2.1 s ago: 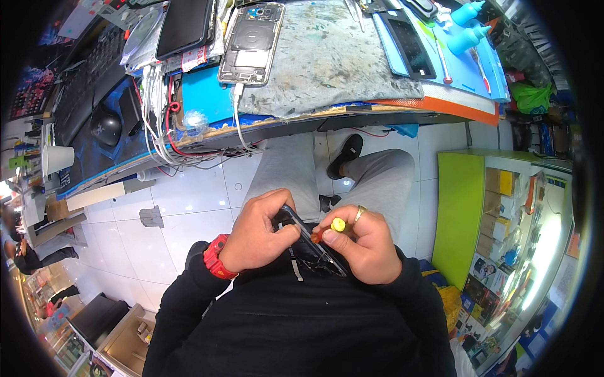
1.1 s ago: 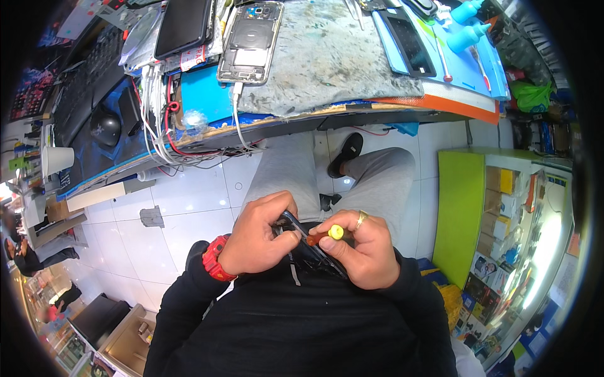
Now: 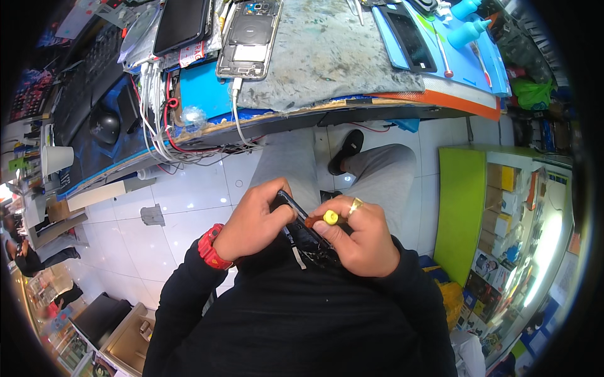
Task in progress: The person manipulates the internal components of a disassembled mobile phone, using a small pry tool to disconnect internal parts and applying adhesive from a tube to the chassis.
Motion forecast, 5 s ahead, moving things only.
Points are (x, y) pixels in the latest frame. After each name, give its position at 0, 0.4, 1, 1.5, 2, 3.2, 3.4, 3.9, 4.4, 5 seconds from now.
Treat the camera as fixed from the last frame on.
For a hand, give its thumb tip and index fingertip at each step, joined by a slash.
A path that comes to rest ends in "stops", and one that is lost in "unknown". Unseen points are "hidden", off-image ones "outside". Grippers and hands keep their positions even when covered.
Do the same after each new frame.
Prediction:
orange screwdriver with yellow cap: (322, 220) (322, 216) (316, 228) (333, 236) (346, 46) stops
blue squeeze bottle: (466, 34) (466, 34) (466, 34) (466, 34) (466, 34) (327, 243) (329, 247) (326, 247) (331, 249) (467, 77)
left hand: (286, 212)/(285, 208) (287, 215)/(286, 211) (285, 221)/(281, 219) (278, 215)/(276, 217) (273, 214)/(273, 214) (284, 212)/(282, 215) (283, 215)/(282, 216) (285, 213)/(283, 215) (286, 209)/(281, 213) (273, 208)/(272, 211)
right hand: (317, 226)/(319, 218) (319, 218)/(317, 216) (312, 233)/(311, 225) (324, 230)/(332, 216) (355, 58)/(357, 48) (335, 263)/(330, 227) (332, 269)/(332, 234) (330, 268)/(336, 238) (328, 265)/(334, 233) (460, 76)/(476, 66)

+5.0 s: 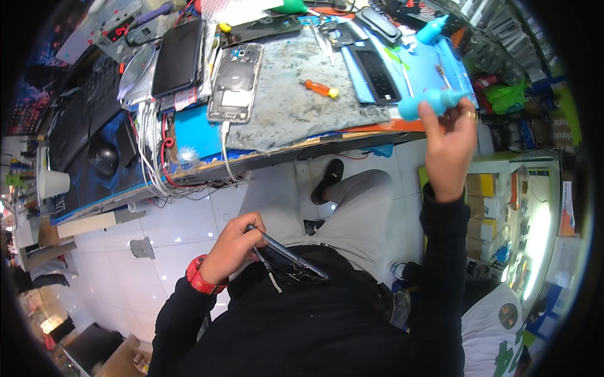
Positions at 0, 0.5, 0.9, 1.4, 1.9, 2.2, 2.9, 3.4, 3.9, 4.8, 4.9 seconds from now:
disassembled dark blue phone chassis: (288, 257) (288, 257) (290, 253) (280, 256) (273, 255) (278, 253) (273, 253) (285, 253) (279, 254) stops
blue squeeze bottle: (429, 104) (443, 72) stops
left hand: (262, 236)/(261, 239) (258, 238)/(261, 239) (264, 232)/(264, 236) (258, 234)/(259, 240) (248, 232)/(248, 236) (251, 232)/(252, 234) (243, 233)/(247, 233) (260, 230)/(260, 236) (253, 236)/(254, 237) (253, 230)/(251, 237) (253, 230)/(251, 237)
right hand: (423, 104)/(439, 92) (432, 68)/(451, 65) (384, 91)/(392, 89) (213, 152)/(209, 146) (321, 60)/(325, 58) (341, 43)/(341, 41) (367, 65)/(371, 64) (328, 111)/(331, 102) (235, 133)/(225, 105) (240, 109)/(228, 101) (240, 108)/(228, 102)

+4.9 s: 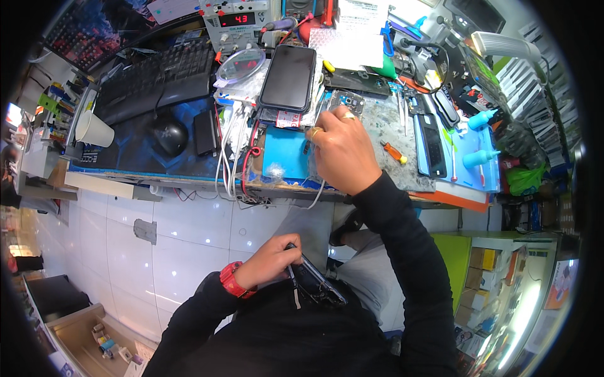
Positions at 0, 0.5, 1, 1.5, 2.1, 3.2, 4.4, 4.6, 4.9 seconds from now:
disassembled dark blue phone chassis: (316, 279) (315, 277) (317, 279) (317, 276) (328, 280) (325, 285) stops
thin metal pry tool: (318, 110) (323, 107) (308, 142) (409, 302) (390, 307) (379, 280) (373, 282) (361, 322) (359, 318)
left hand: (300, 254)/(295, 259) (300, 255)/(297, 260) (301, 254)/(298, 261) (299, 256)/(299, 258) (314, 258)/(313, 260) (310, 269)/(308, 270) (310, 272)/(313, 271) (312, 268)/(315, 268) (309, 275)/(320, 268)
right hand: (325, 145)/(316, 136) (320, 156)/(312, 150) (309, 153)/(306, 150) (428, 275)/(432, 268) (357, 297)/(362, 287) (348, 283)/(345, 285) (339, 289)/(338, 288) (329, 302)/(336, 295) (329, 302)/(336, 298)

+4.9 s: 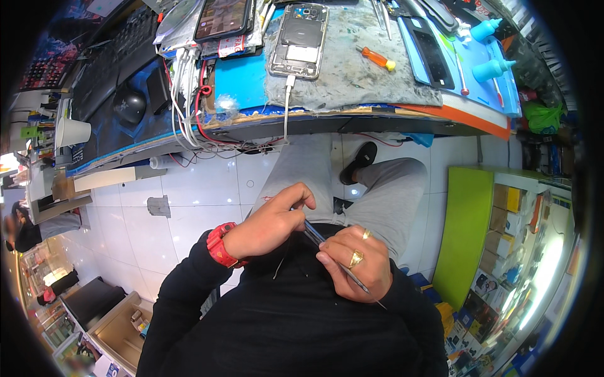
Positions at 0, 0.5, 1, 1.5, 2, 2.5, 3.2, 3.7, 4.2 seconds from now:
disassembled dark blue phone chassis: (314, 236) (318, 243) (320, 239) (319, 237) (319, 235) (319, 237) (314, 235) (318, 229) (319, 221)
thin metal pry tool: (352, 277) (361, 287) (368, 292) (381, 238) (379, 236) (436, 166) (400, 40) (395, 50) (395, 50)
left hand: (296, 221)/(310, 211) (303, 219)/(318, 205) (297, 222)/(315, 199) (295, 225)/(313, 198) (297, 221)/(314, 198) (286, 212)/(301, 191) (280, 212)/(295, 191) (290, 198)/(300, 180) (303, 208)/(312, 194)
right hand: (320, 254)/(326, 248) (329, 260)/(336, 262) (333, 264)/(343, 265) (344, 241)/(346, 247) (344, 239)/(345, 242) (413, 189)/(416, 192) (407, 65)/(408, 58) (332, 211)/(335, 199) (321, 239)/(326, 230)

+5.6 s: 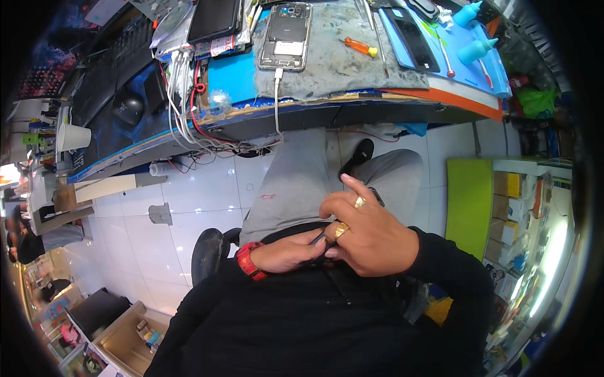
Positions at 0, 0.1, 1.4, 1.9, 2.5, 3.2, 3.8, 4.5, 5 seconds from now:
disassembled dark blue phone chassis: (323, 237) (323, 238) (323, 192) (311, 183) (306, 179) (303, 189) (312, 193) (319, 195) (296, 180)
black phone battery: hidden hidden (334, 199) (334, 190) (347, 195) (338, 203) (361, 205) (379, 204) (426, 203)
left hand: (320, 236)/(344, 238) (323, 239)/(345, 240) (326, 232)/(332, 199) (322, 226)/(318, 187) (310, 225)/(320, 192) (319, 215)/(322, 183) (315, 205)/(330, 191) (322, 207)/(336, 197) (306, 189)/(315, 177)
right hand: (331, 253)/(332, 236) (333, 255)/(334, 239) (348, 231)/(373, 201) (334, 214)/(339, 212) (355, 202)/(356, 214) (343, 210)/(346, 208) (364, 202)/(351, 195) (384, 198)/(370, 192) (442, 199)/(433, 187)

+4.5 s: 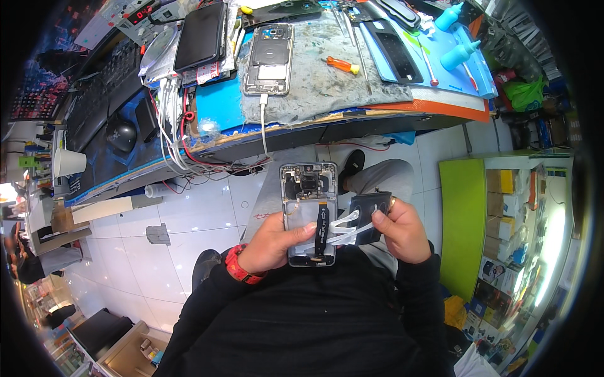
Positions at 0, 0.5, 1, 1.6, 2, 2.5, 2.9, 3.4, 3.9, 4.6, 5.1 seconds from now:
disassembled dark blue phone chassis: (310, 214) (287, 200) (271, 203) (246, 212) (222, 189) (254, 210) (223, 221) (243, 227) (277, 224) (307, 197) (310, 166)
black phone battery: (369, 218) (415, 214) (458, 179) (204, 252) (147, 264) (113, 200) (93, 168) stops
left hand: (313, 226)/(326, 214) (297, 209)/(306, 195) (276, 216)/(286, 191) (263, 236)/(271, 208) (258, 233)/(265, 207) (258, 227)/(257, 200) (229, 243)/(239, 209) (256, 254)/(264, 215) (283, 254)/(299, 211) (315, 211)/(323, 184) (313, 167)/(326, 152)
right hand: (374, 213)/(359, 207) (431, 209)/(421, 198) (476, 176)/(463, 168) (199, 274)/(195, 218) (142, 279)/(149, 250) (115, 202)/(106, 188) (90, 168)/(87, 154) (322, 156)/(325, 123) (363, 205)/(363, 193) (345, 229)/(341, 223) (374, 180)/(378, 170)

